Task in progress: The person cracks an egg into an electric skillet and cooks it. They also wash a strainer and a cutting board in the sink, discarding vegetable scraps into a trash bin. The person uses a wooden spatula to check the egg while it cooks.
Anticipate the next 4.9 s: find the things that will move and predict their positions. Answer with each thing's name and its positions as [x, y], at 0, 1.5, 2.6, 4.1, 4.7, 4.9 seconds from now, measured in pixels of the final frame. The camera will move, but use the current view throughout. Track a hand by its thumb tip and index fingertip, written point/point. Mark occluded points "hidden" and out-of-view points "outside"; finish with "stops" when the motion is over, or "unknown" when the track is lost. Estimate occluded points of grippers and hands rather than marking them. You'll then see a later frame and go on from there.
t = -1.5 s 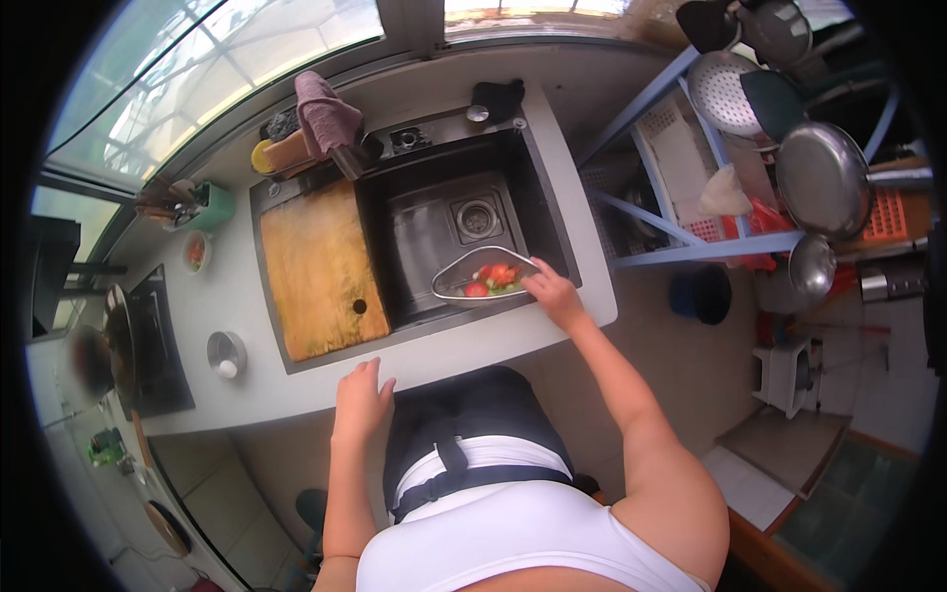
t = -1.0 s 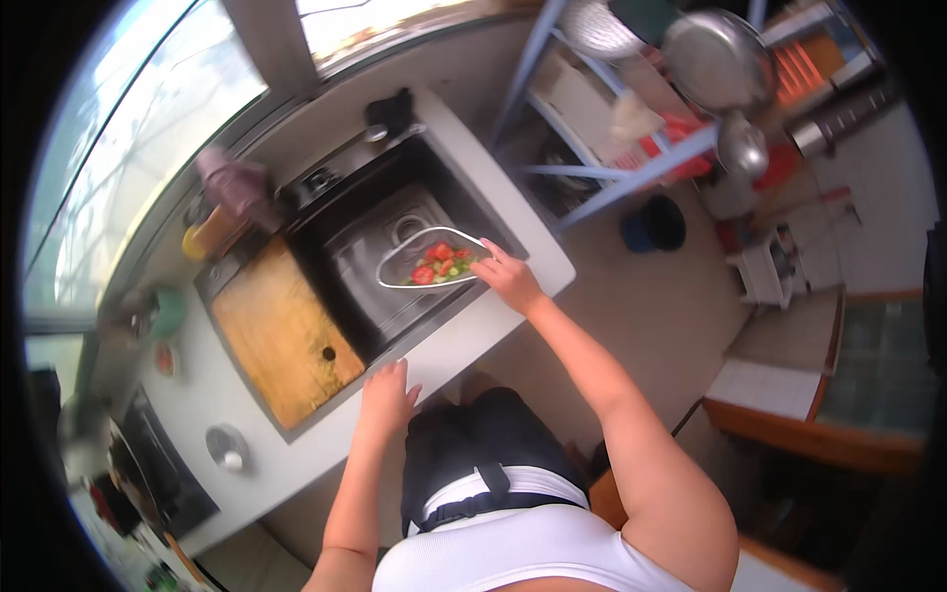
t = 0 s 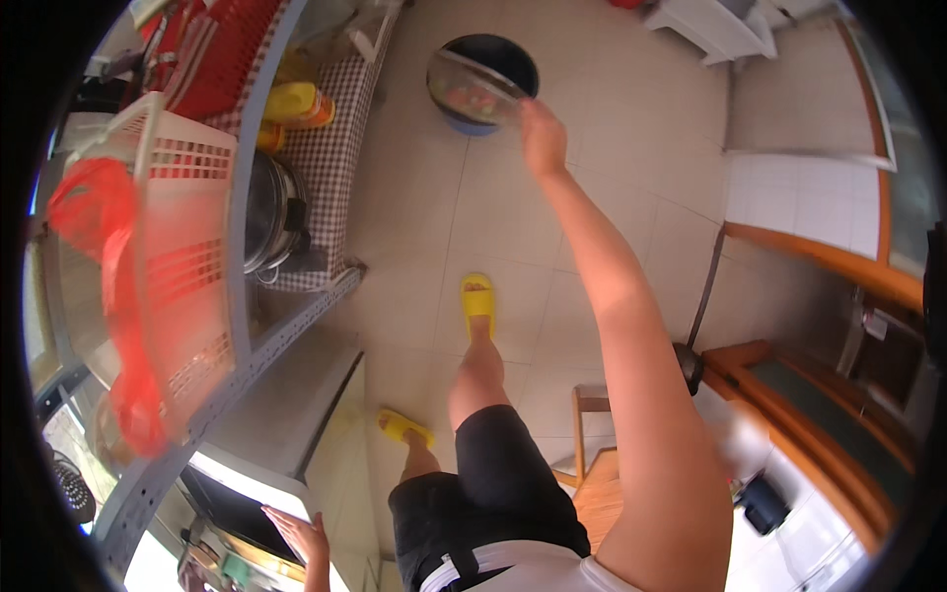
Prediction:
triangular mesh sink strainer: [476, 89] [502, 76] [521, 79] [234, 507] [248, 505] [251, 510]
swivel faucet draped with a pink towel: hidden hidden hidden [186, 516] [190, 567] [183, 556]
left hand: [315, 516]/[266, 509] [323, 534]/[271, 520] [320, 529]/[269, 515] [202, 510]/[191, 503] [200, 587]/[195, 562] [197, 580]/[190, 555]
right hand: [524, 118]/[519, 108] [514, 100]/[508, 102] [528, 92]/[522, 92] [249, 506]/[253, 506] stops

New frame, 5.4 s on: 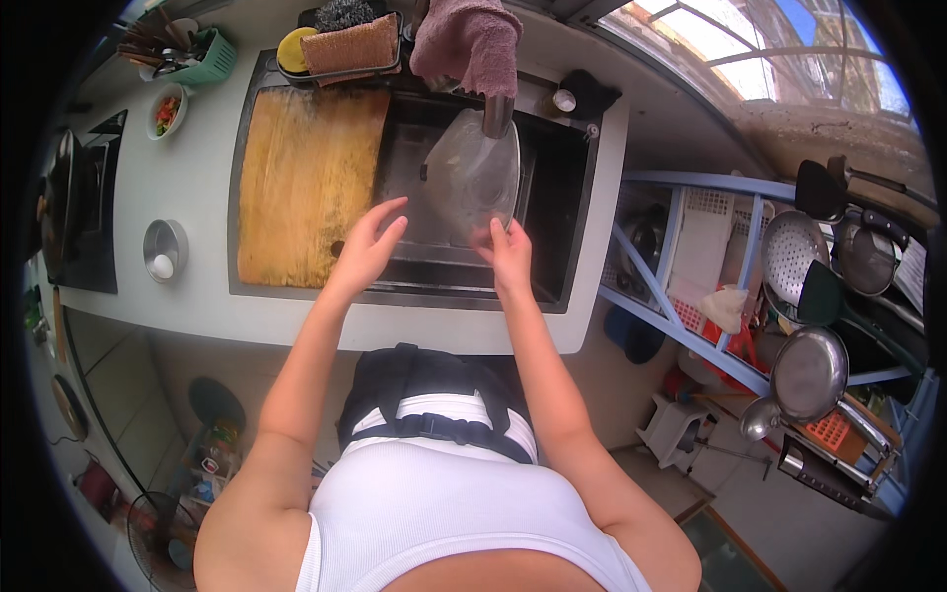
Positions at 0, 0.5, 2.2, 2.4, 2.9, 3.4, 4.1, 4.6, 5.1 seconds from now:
triangular mesh sink strainer: [473, 175] [493, 203] [477, 193] [455, 174] [467, 212] [477, 178] [467, 165] [478, 156] [485, 162]
right hand: [495, 219]/[485, 220] [514, 249]/[503, 246] [505, 240]/[497, 240] [484, 215]/[480, 216] [498, 249]/[494, 248] [500, 219]/[492, 216] [493, 207]/[484, 205] [497, 198]/[485, 196] [501, 198]/[489, 194]

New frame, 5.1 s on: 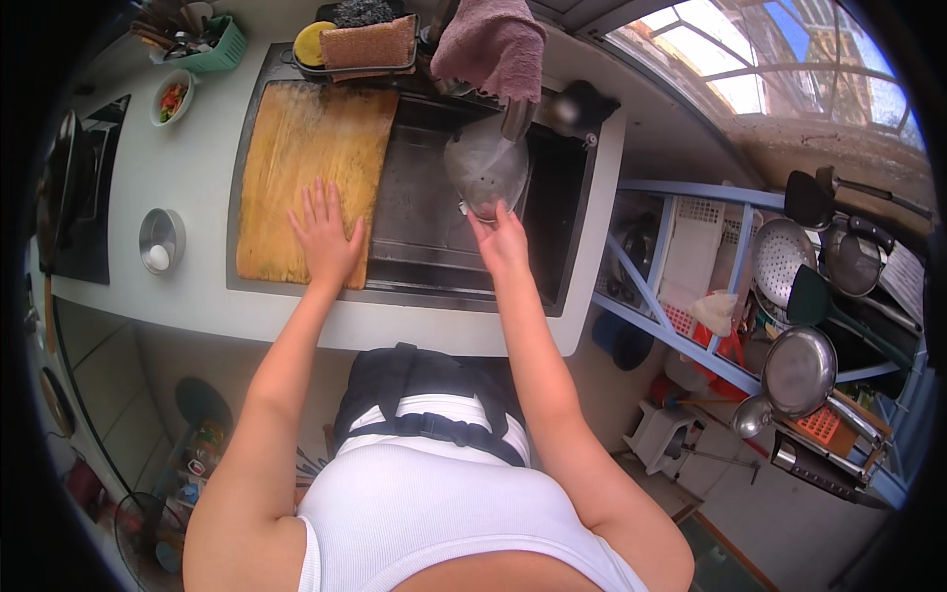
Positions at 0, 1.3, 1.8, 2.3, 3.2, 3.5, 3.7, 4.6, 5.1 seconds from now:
triangular mesh sink strainer: [487, 166] [514, 185] [521, 196] [520, 209] [503, 211] [501, 214] [494, 245] [562, 163] [556, 164]
right hand: [502, 202]/[489, 198] [519, 241]/[509, 230] [523, 253]/[511, 241] [527, 267]/[514, 256] [525, 263]/[508, 256] [530, 258]/[516, 259] [533, 257]/[524, 265] [600, 199]/[597, 188] [590, 205]/[589, 194]

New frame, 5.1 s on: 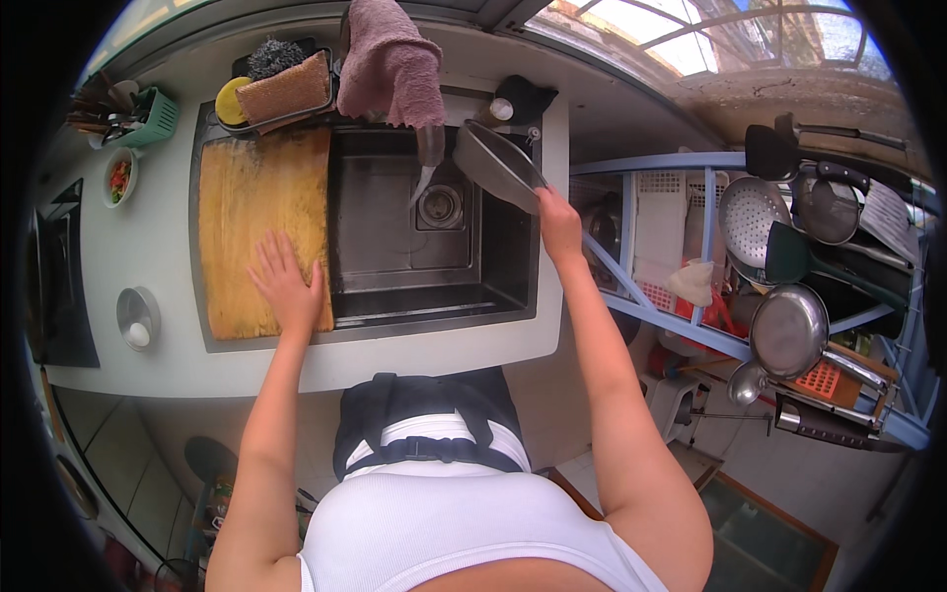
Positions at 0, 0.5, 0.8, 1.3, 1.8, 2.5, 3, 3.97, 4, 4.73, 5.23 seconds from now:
triangular mesh sink strainer: [500, 166] [503, 164] [502, 160] [499, 161] [499, 159] [497, 160] [485, 189] [499, 165] [501, 165] [501, 159] [498, 168]
right hand: [542, 200]/[538, 190] [549, 200]/[543, 189] [544, 197]/[539, 186] [534, 202]/[531, 193] [537, 203]/[534, 192] [535, 202]/[531, 191] [527, 176]/[536, 156] [536, 201]/[536, 195] [538, 201]/[539, 194] [533, 195]/[533, 190] [527, 202]/[527, 198]

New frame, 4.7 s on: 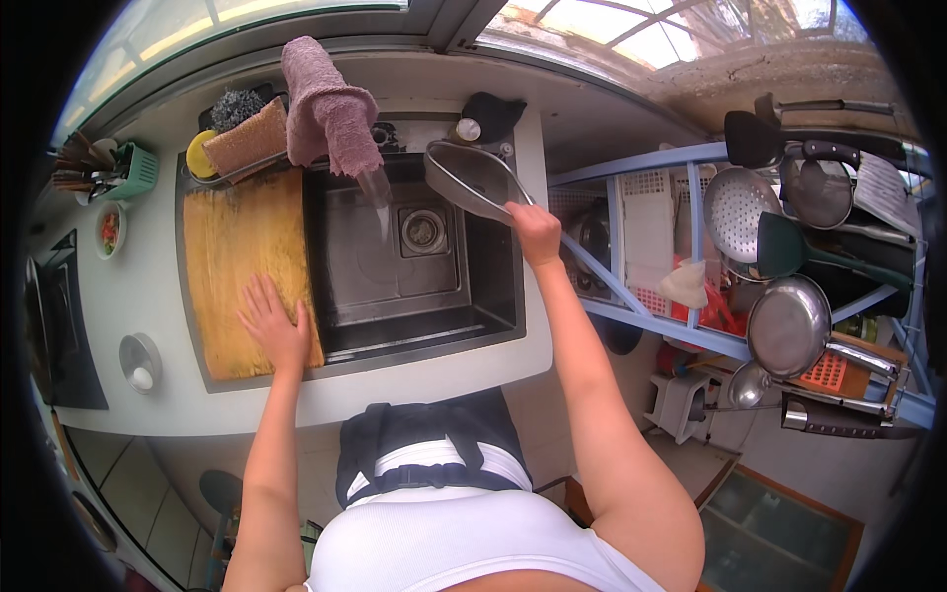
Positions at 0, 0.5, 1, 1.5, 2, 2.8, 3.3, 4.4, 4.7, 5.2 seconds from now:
triangular mesh sink strainer: [476, 181] [474, 190] [480, 177] [456, 204] [447, 201] [464, 201] [463, 202] [488, 194] [479, 182] [473, 181]
right hand: [512, 214]/[511, 209] [507, 221]/[507, 218] [512, 215]/[515, 213] [485, 197]/[507, 166] [472, 190]/[489, 161] [485, 188]/[508, 156] [484, 188]/[507, 158] [525, 227]/[528, 220] [516, 212]/[518, 206] [502, 218]/[502, 213]

